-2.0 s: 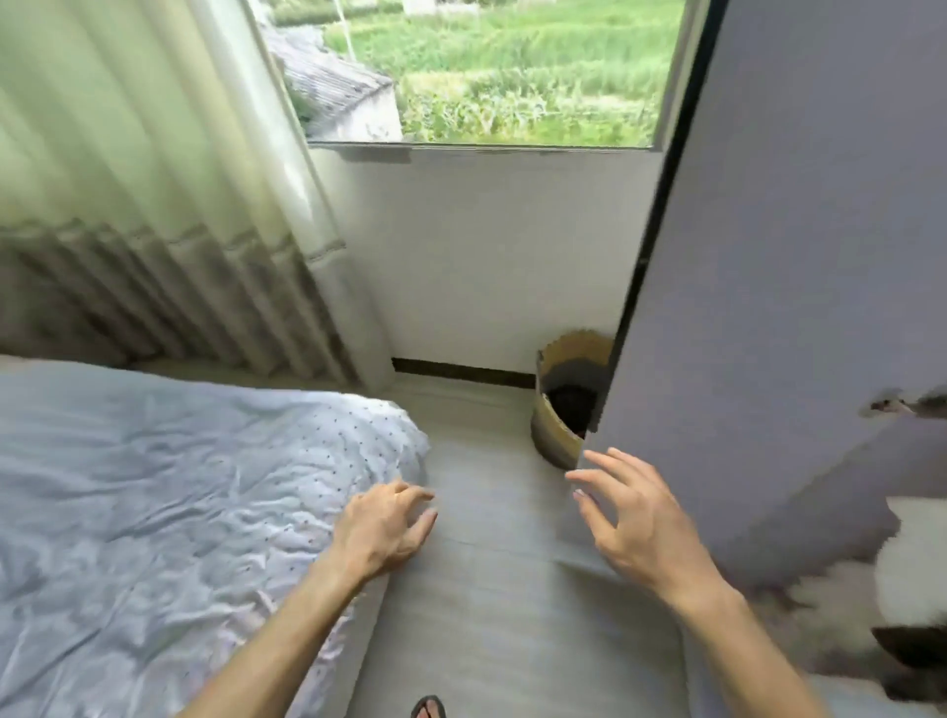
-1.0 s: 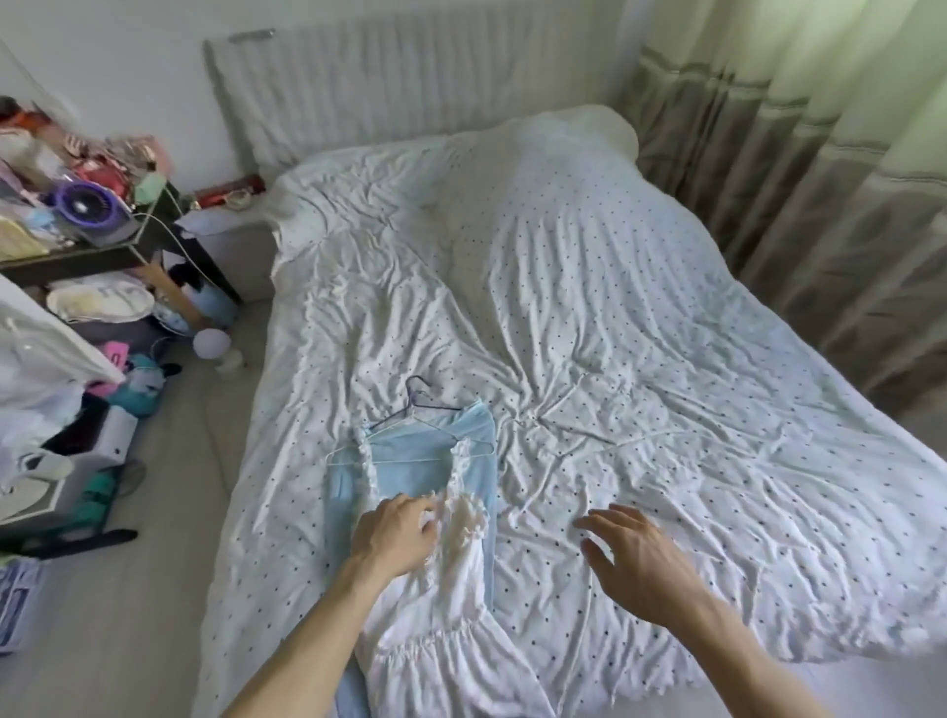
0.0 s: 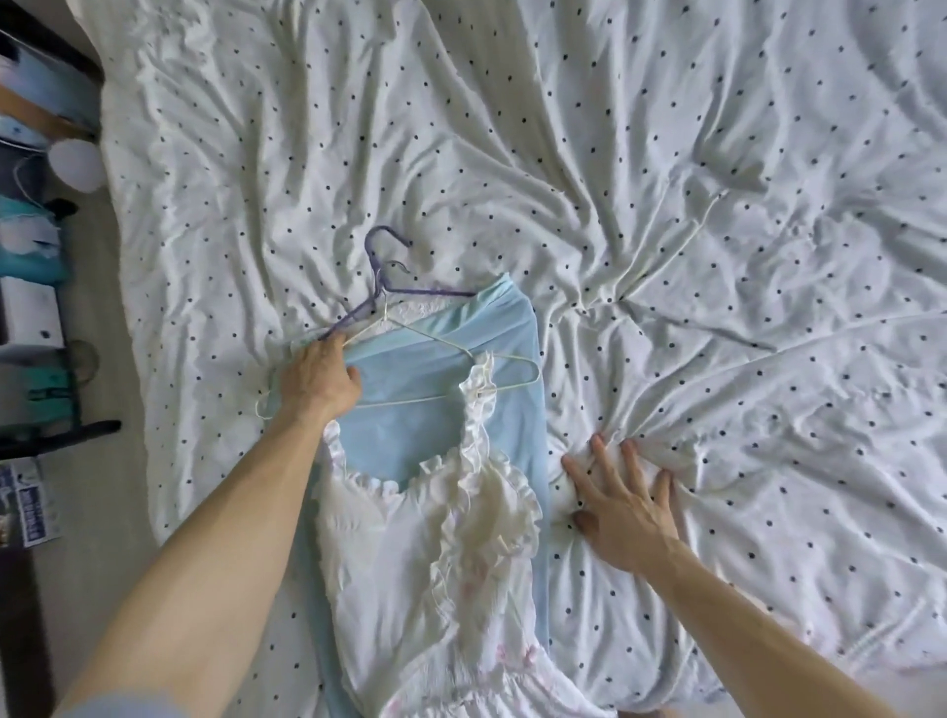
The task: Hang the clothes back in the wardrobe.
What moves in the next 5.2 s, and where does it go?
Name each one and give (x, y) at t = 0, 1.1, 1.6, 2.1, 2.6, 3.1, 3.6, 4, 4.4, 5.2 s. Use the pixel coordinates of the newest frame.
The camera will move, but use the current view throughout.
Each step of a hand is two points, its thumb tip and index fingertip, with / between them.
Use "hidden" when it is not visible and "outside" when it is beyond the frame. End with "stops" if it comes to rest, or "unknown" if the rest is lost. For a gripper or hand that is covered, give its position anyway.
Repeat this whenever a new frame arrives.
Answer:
white ruffled dress on a wire hanger: (432, 570) outside outside hidden hidden hidden hidden hidden hidden hidden

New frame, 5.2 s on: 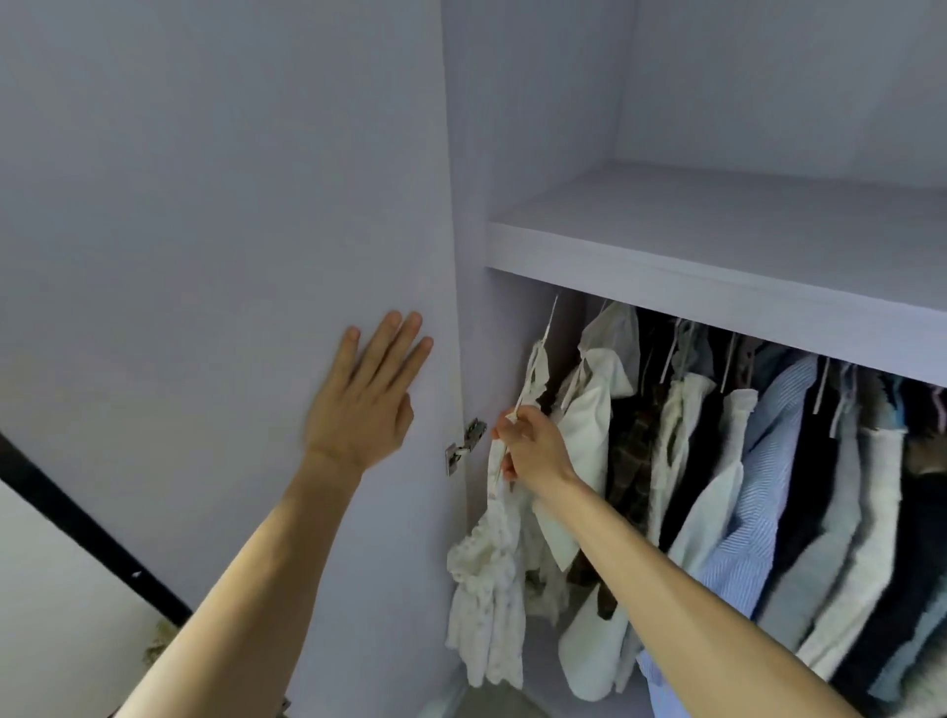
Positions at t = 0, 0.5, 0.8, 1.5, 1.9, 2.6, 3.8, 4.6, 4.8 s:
white ruffled dress on a wire hanger: (493, 563) (499, 505) (512, 506) (551, 411) stops
left hand: (403, 387)/(423, 329) (408, 383)/(424, 328) (406, 381)/(424, 325) (401, 413)/(426, 352) (330, 602)/(312, 517) unknown
right hand: (505, 419)/(499, 426) (536, 338)/(526, 343) (547, 358)/(547, 356) (519, 455)/(511, 439) (437, 561)/(420, 547) unknown

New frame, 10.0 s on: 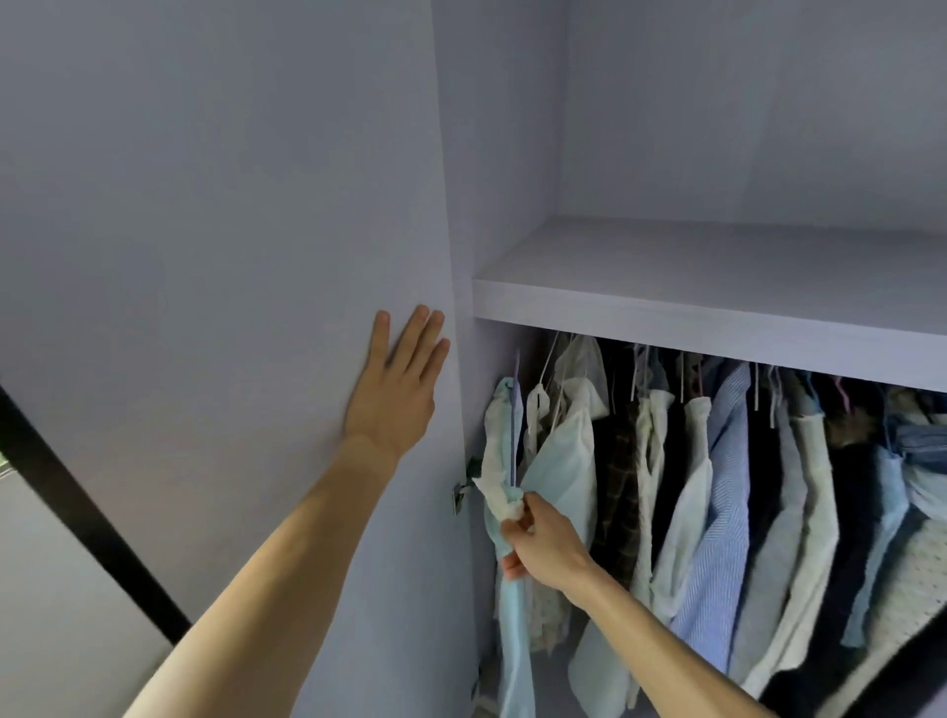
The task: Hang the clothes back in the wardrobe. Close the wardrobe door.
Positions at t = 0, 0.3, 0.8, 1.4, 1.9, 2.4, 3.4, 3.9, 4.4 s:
light blue skirt on a purple hanger: (511, 570) (501, 536) (503, 509) (510, 502) (510, 506) (507, 507) (537, 521) stops
left hand: (437, 381)/(448, 324) (452, 373)/(465, 322) (455, 372)/(468, 322) (451, 369)/(465, 322) (451, 369)/(465, 322) (450, 371)/(462, 323) outside outside unknown
right hand: (509, 518)/(508, 521) (497, 441)/(494, 441) (489, 377)/(493, 372) (505, 404)/(509, 390) (512, 405)/(519, 392) (507, 428)/(513, 391) outside outside unknown

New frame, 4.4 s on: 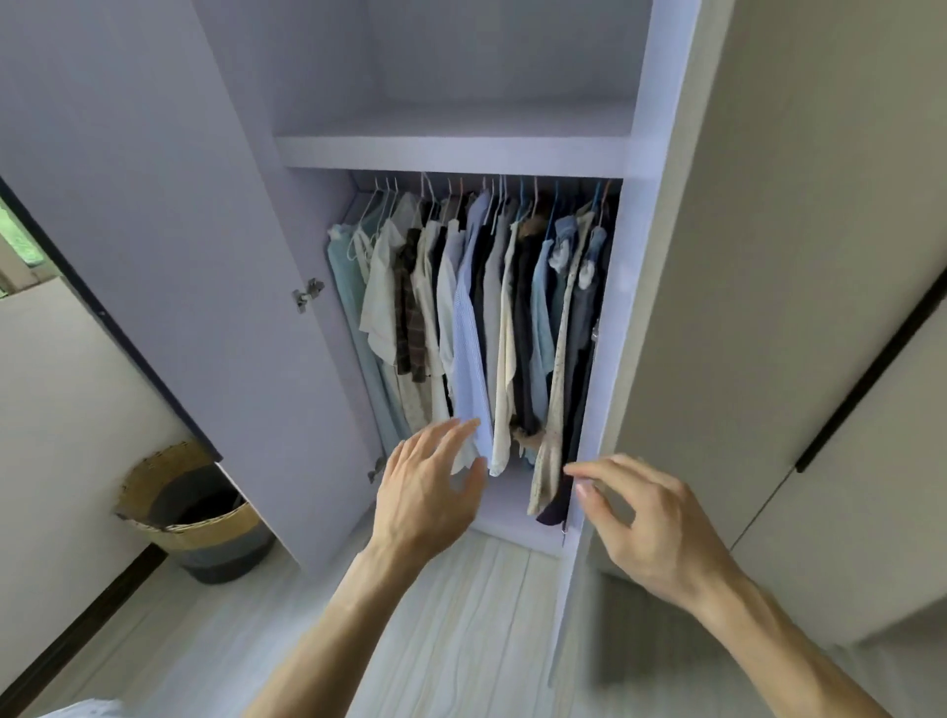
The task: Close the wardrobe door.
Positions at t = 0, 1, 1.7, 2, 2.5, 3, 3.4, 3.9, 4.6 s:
plain wood-grain wardrobe door: (633, 318) (549, 205) (517, 67) (520, 46) (519, 44) (522, 64) (527, 59) (446, 75) (446, 75)
left hand: (479, 457)/(475, 417) (492, 241)/(484, 173) (383, 171)/(346, 108) (424, 150)/(393, 89) (436, 139)/(406, 74) (455, 162)/(422, 101) (432, 184)/(426, 128) (258, 317)/(247, 289) outside
right hand: (585, 485)/(567, 471) (507, 334)/(549, 240) (440, 143)/(436, 71) (462, 130)/(463, 69) (472, 123)/(473, 66) (484, 128)/(484, 75) (486, 142)/(485, 82) (357, 232)/(346, 218) (96, 262)/(88, 233)

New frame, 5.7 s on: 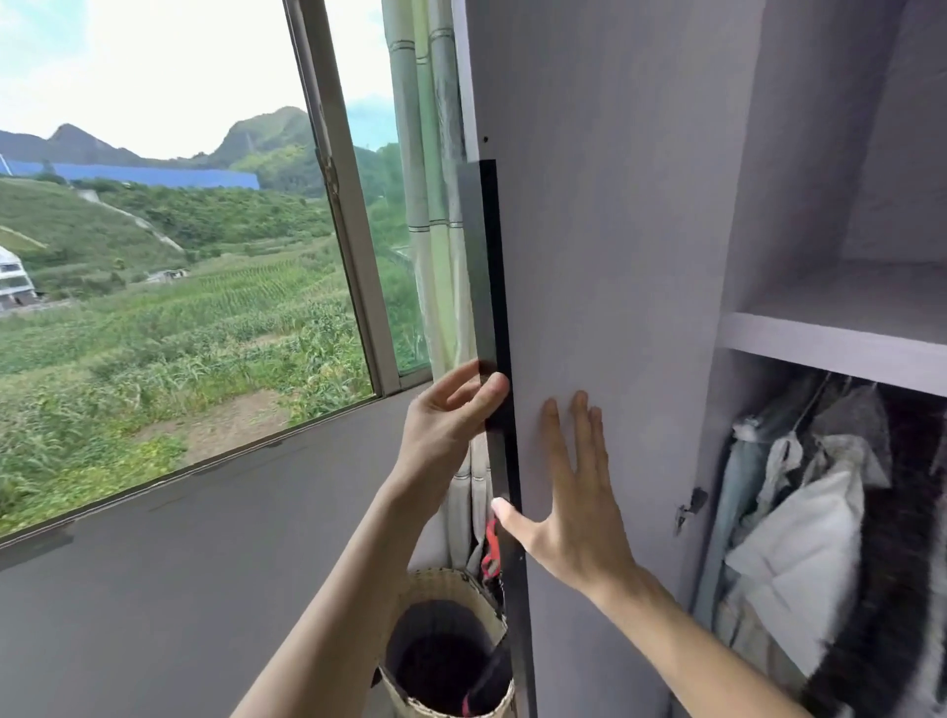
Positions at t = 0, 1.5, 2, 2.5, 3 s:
wardrobe door with a long black handle: (607, 340) outside outside outside outside
left hand: (506, 387)/(494, 363) outside outside outside outside
right hand: (490, 502)/(554, 402) outside outside outside outside

